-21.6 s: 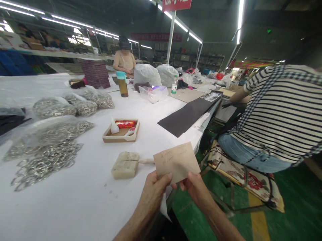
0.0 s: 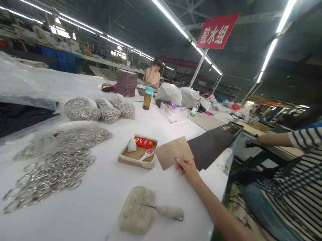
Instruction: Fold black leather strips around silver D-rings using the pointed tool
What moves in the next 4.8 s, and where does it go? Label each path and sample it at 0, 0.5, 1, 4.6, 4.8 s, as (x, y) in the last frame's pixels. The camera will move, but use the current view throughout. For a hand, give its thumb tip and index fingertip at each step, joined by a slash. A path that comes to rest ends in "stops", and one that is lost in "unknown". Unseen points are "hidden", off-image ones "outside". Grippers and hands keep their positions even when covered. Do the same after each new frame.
brown cardboard card with handwriting: (174, 153) (171, 153) (171, 151) (191, 157) (183, 160)
right hand: (177, 158)/(177, 170) (174, 160)/(175, 171) (171, 157)/(173, 163) (183, 168)/(185, 167) (181, 170)/(184, 166)

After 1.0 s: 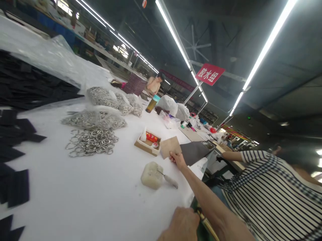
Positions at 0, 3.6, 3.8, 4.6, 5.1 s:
brown cardboard card with handwriting: (171, 147) (188, 149) (183, 150) (145, 187) (153, 190)
right hand: (170, 151)/(170, 156) (183, 155)/(183, 156) (182, 156)/(182, 155) (153, 198)/(148, 216) (165, 201)/(154, 218)

